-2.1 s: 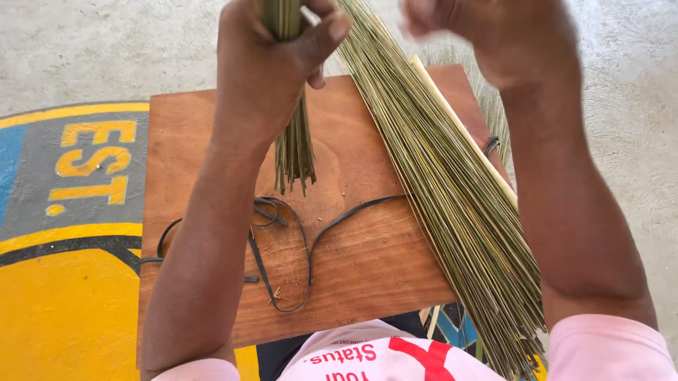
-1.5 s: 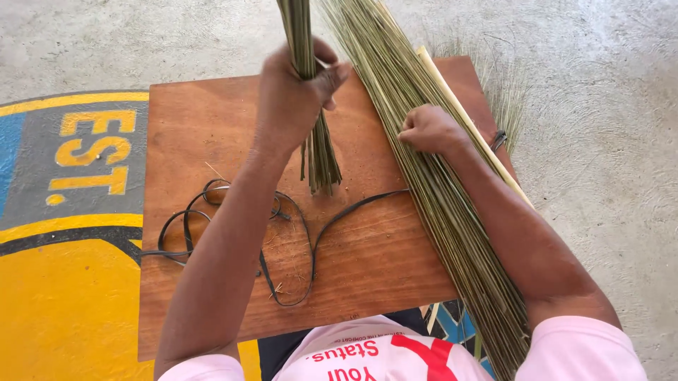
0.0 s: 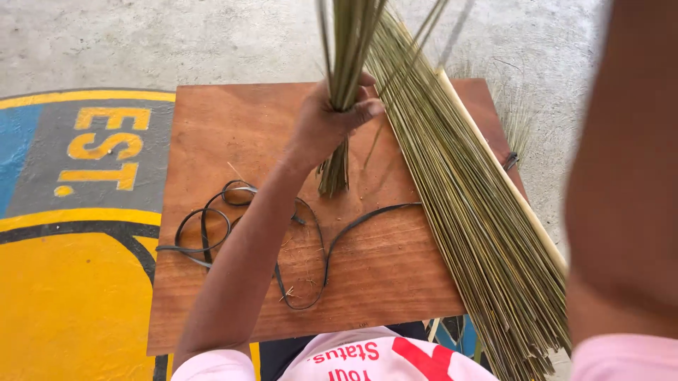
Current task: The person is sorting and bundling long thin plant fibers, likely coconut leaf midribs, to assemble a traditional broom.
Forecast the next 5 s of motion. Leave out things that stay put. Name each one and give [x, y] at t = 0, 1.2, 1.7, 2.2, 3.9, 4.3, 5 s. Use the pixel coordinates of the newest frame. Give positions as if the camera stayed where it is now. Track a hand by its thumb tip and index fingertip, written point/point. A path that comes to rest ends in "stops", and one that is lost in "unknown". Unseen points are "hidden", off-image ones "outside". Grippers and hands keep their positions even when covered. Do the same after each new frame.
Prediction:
bundle of coconut midribs: [343, 90] [375, 81] [379, 79] [331, 76] [362, 80] [358, 65] [375, 86]
left hand: [378, 107]/[372, 89] [416, 117]/[393, 62] [415, 101]/[398, 67] [367, 80]/[355, 86] [397, 100]/[390, 71] [388, 81]/[386, 71] [387, 140]/[378, 103]
right hand: outside [351, 16]/[368, 12] [354, 12]/[370, 18] [406, 97]/[409, 97] unknown

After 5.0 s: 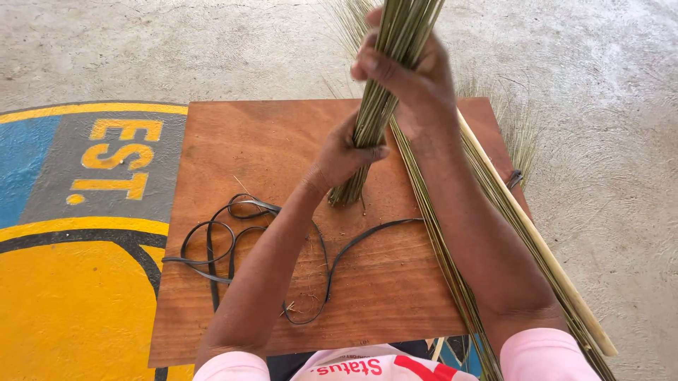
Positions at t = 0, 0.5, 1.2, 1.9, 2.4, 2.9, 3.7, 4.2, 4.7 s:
bundle of coconut midribs: [379, 95] [384, 83] [407, 68] [361, 92] [348, 92] [344, 94] [357, 97] stops
few thin coconut midribs: hidden hidden hidden hidden hidden [447, 168] [424, 128] [396, 78] hidden
left hand: [390, 147]/[382, 111] [384, 149]/[372, 133] [390, 146]/[384, 137] [387, 132]/[384, 128] [376, 125]/[370, 120] [374, 124]/[366, 114] [393, 113]/[388, 101] [385, 129]/[383, 106] [378, 135]/[385, 125]
right hand: [368, 50]/[378, 28] [340, 81]/[351, 65] [355, 101]/[362, 89] [434, 84]/[430, 87] [420, 174]/[439, 173] [442, 166]/[445, 170] unknown

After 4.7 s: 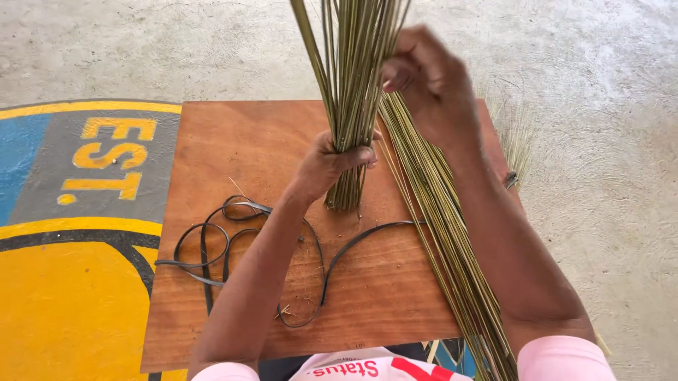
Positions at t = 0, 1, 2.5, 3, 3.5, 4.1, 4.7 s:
bundle of coconut midribs: [353, 106] [394, 97] [347, 103] [356, 105] [365, 108] [382, 107] [347, 117]
few thin coconut midribs: hidden hidden [465, 110] [446, 102] [412, 89] hidden hidden
left hand: [372, 144]/[378, 134] [400, 161]/[394, 143] [373, 135]/[364, 137] [388, 125]/[380, 126] [390, 151]/[389, 116] [397, 154]/[389, 142] [378, 147]/[374, 147]
right hand: [389, 56]/[388, 57] [358, 107]/[361, 94] [467, 115]/[464, 117] unknown

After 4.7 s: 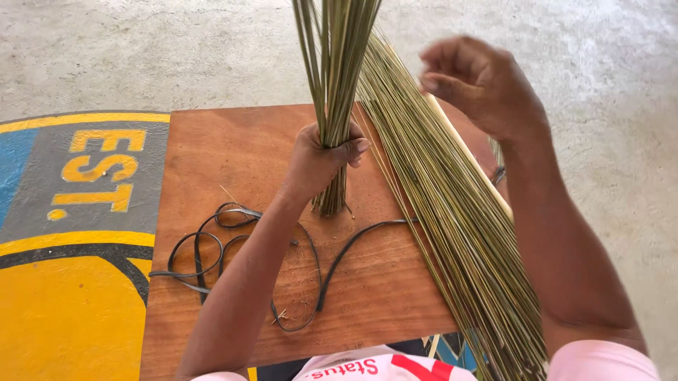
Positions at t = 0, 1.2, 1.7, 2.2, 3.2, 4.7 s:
bundle of coconut midribs: [335, 111] [315, 108] [318, 108] [329, 104] [339, 101] [307, 110]
few thin coconut midribs: hidden [482, 176] [620, 161] hidden hidden hidden
left hand: [367, 141]/[363, 140] [352, 127]/[347, 131] [353, 134]/[349, 134] [365, 125]/[364, 111] [366, 127]/[367, 117] [339, 121]/[337, 118]
right hand: [423, 88]/[427, 66] [473, 168]/[478, 178] [553, 22]/[542, 45] unknown

